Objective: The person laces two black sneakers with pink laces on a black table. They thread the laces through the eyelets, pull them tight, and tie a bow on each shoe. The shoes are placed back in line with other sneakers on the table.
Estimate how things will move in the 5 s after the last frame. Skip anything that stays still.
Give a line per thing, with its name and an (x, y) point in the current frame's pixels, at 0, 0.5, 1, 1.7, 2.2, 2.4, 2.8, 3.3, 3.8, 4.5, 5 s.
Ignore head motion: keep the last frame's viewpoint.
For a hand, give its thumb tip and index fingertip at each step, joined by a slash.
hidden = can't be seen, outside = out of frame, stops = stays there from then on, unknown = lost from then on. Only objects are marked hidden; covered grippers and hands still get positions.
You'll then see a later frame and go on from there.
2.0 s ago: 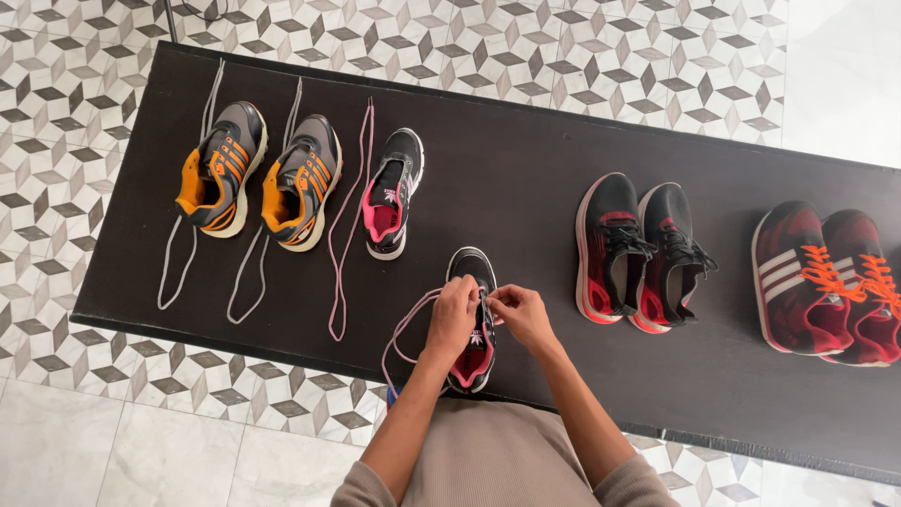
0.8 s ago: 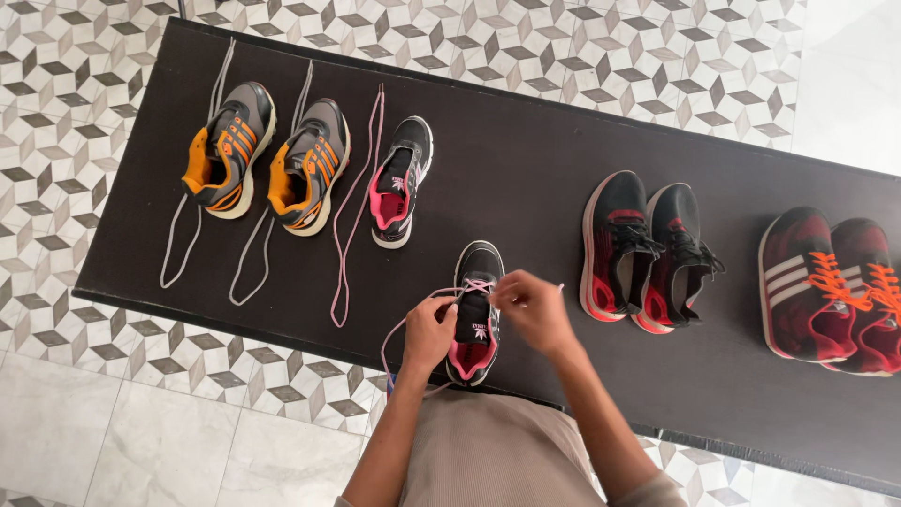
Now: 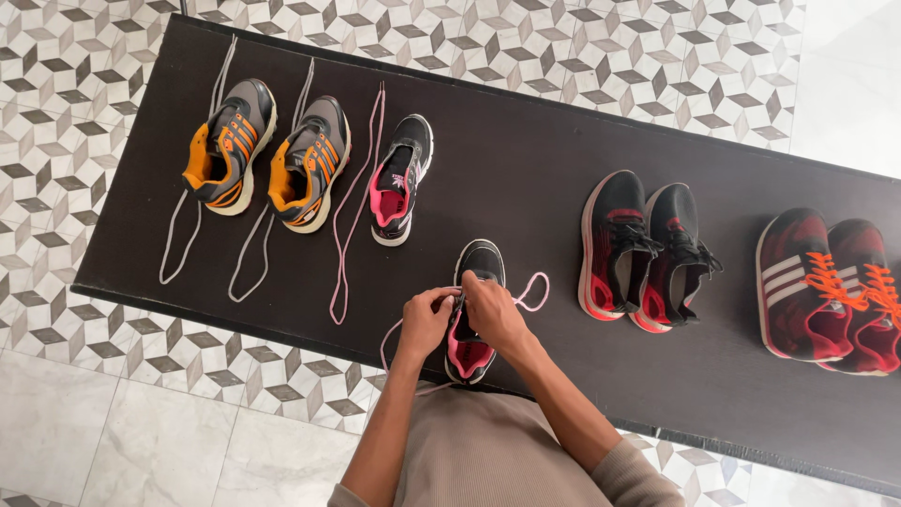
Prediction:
pink shoelace: (466, 292) (448, 288) (441, 294) (451, 288) (454, 293) (475, 284) (474, 290) (474, 292) (476, 295) (474, 290) (499, 298)
left hand: (449, 299)/(455, 290) (401, 262)/(409, 262) (386, 332)/(401, 328) (396, 284)/(389, 305) (397, 343)/(386, 335) (471, 309)/(477, 297) (469, 307)/(471, 297) (466, 305)/(466, 296) (482, 311)/(483, 293) (483, 305)/(478, 300) (470, 313)/(459, 279)
right hand: (469, 294)/(473, 289) (468, 319)/(478, 287) (478, 312)/(498, 283) (491, 308)/(495, 299) (494, 309)/(493, 300) (497, 308)/(491, 301) (497, 307)/(491, 301) (497, 307)/(490, 301) (497, 308)/(490, 301) (496, 309)/(490, 303) (587, 267)/(579, 272)

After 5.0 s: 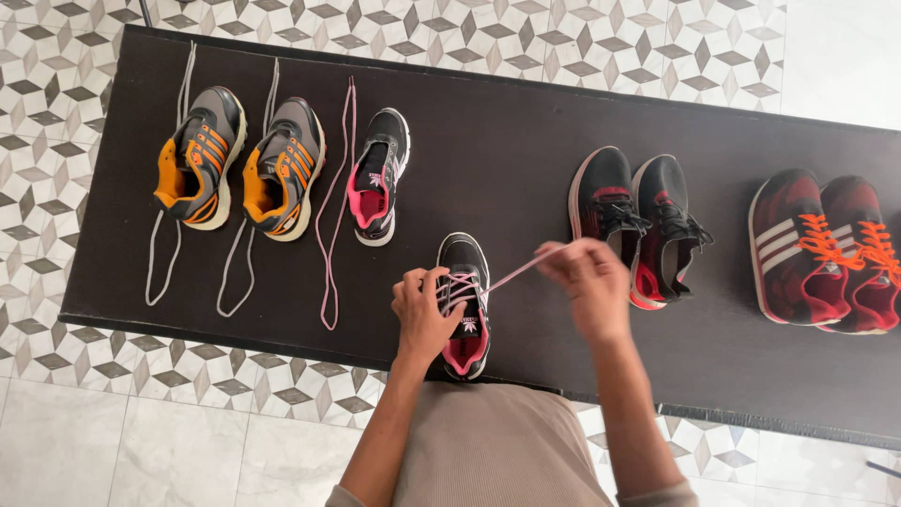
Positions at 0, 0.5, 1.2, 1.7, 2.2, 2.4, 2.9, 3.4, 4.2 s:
pink shoelace: (486, 290) (494, 298) (468, 285) (447, 297) (441, 306) (458, 294) (435, 308) (455, 296) (455, 290)
left hand: (461, 306)/(446, 273) (455, 311)/(444, 299) (441, 307)/(441, 298) (418, 289)/(422, 288) (405, 331)/(413, 321) (442, 311)/(433, 312) (308, 335)/(307, 352) (453, 323)/(456, 313) (478, 318)/(477, 308)
right hand: (572, 251)/(565, 256) (652, 242)/(648, 245) (461, 308)/(461, 301) (460, 318)/(461, 293) (470, 319)/(483, 284) (476, 318)/(487, 291) (492, 313)/(493, 305) (491, 316)/(484, 308) (492, 302)/(487, 303)

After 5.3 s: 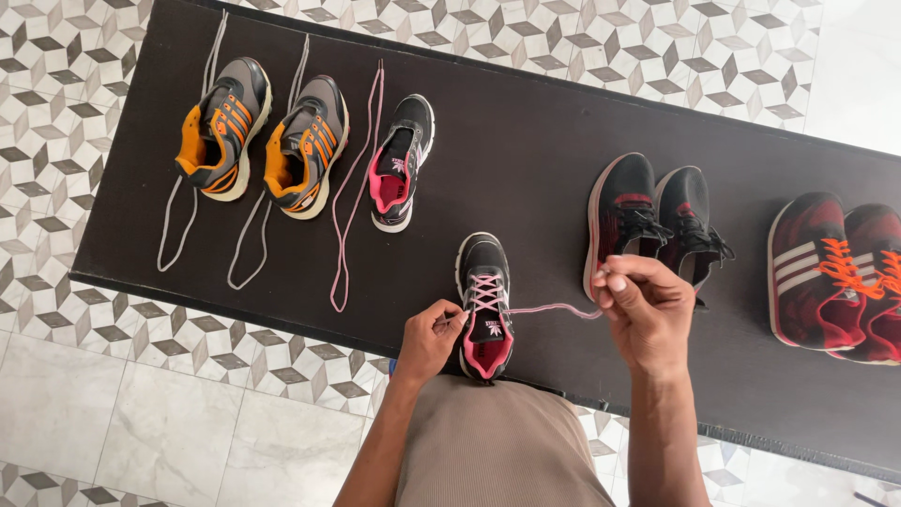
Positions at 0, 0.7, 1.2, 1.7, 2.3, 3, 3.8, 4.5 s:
pink shoelace: (500, 303) (478, 289) (481, 290) (473, 303) (468, 301) (475, 294) (470, 289) (483, 279)
left hand: (464, 312)/(459, 317) (453, 318)/(452, 315) (454, 321)/(456, 315) (364, 314)/(373, 314) (427, 314)/(420, 320) (452, 318)/(454, 313) (493, 323)/(488, 319) (482, 323)/(483, 306)
right hand: (616, 279)/(612, 265) (473, 318)/(476, 317) (467, 324)/(472, 323) (491, 327)/(500, 293) (498, 327)/(502, 314) (502, 323)/(499, 316) (503, 324)/(500, 317) (540, 282)/(536, 283)

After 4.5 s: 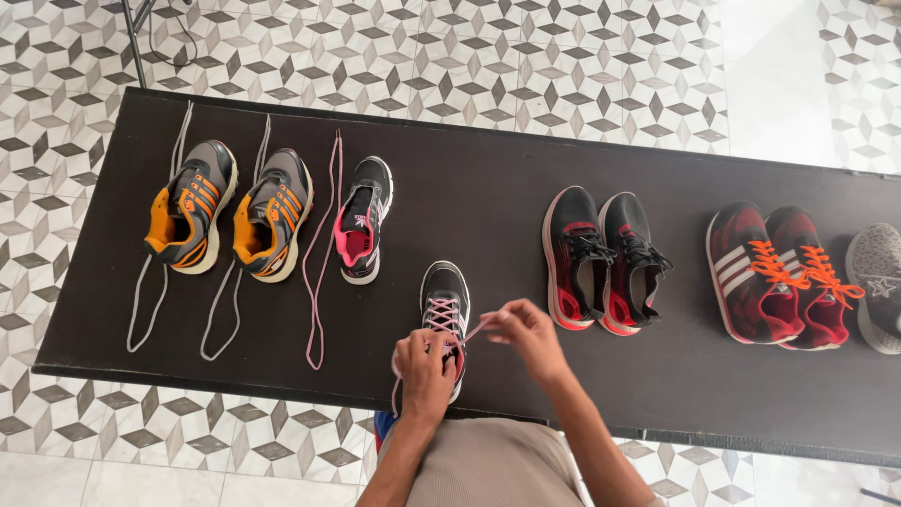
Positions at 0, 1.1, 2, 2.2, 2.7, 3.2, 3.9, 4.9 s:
left hand: (453, 360)/(452, 342) (437, 342)/(434, 331) (420, 339)/(416, 339) (419, 338)/(419, 333) (445, 317)/(451, 307) (453, 339)/(469, 313) (449, 326)/(456, 320) (404, 368)/(402, 337)
right hand: (503, 313)/(499, 315) (564, 282)/(555, 286) (599, 284)/(589, 276) (551, 296)/(536, 286) (466, 350)/(449, 346) (468, 353)/(460, 348) (464, 339)/(451, 333) (514, 343)/(532, 298)

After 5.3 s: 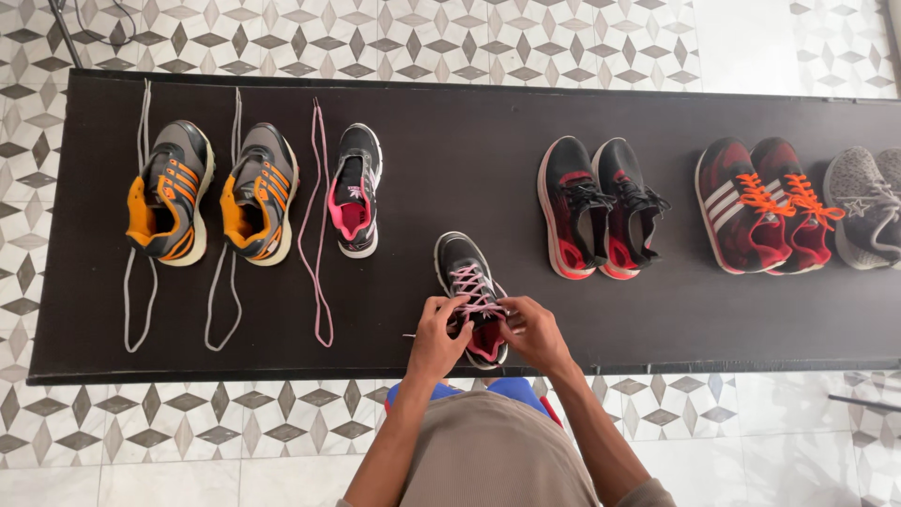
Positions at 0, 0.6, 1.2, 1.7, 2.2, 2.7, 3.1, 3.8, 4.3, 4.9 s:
black sneaker with pink lining: (472, 299) (493, 294) (494, 296) (492, 305) stops
pink shoelace: (472, 290) (487, 286) (487, 286) (490, 296) (488, 298) (488, 299) (488, 301) (491, 302) (488, 306) (492, 299)
left hand: (472, 322)/(468, 296) (499, 322)/(499, 315) (491, 320)/(482, 309) (468, 314)/(466, 300) (476, 322)/(472, 312) (481, 320)/(477, 314) (481, 318)/(477, 314) (468, 317)/(465, 314) (457, 321)/(456, 329) (484, 315)/(488, 305)
right hand: (501, 322)/(498, 302) (504, 325)/(511, 289) (499, 317)/(510, 295) (516, 319)/(512, 293) (514, 324)/(510, 305) (508, 319)/(507, 312) (510, 314)/(509, 310) (517, 318)/(508, 297) (523, 326)/(521, 324) (508, 303)/(502, 306)

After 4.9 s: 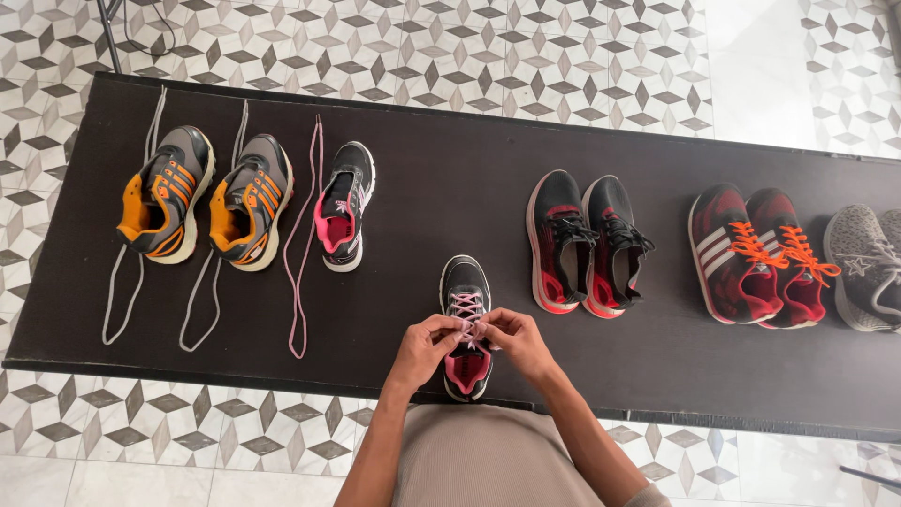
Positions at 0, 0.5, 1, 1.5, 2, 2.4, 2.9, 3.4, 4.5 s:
black sneaker with pink lining: (466, 327) (466, 327) (466, 327) (466, 327) (466, 327) (466, 327) (466, 327) (466, 327) (460, 232)
pink shoelace: (467, 320) (466, 319) (465, 314) (463, 317) (465, 315) (466, 322) (467, 323) (468, 315) (458, 231)
left hand: (459, 334)/(464, 325) (469, 338)/(450, 342) (465, 335)/(450, 341) (452, 327)/(454, 327) (461, 326)/(464, 312) (439, 333)/(441, 326) (437, 333)/(435, 332) (437, 335)/(439, 308) (442, 259)/(436, 231)
right hand: (482, 324)/(476, 328) (474, 330)/(467, 322) (475, 325)/(467, 322) (470, 340)/(466, 328) (466, 337)/(469, 330) (490, 336)/(492, 336) (498, 337)/(501, 319) (500, 335)/(507, 294) (469, 268)/(481, 244)

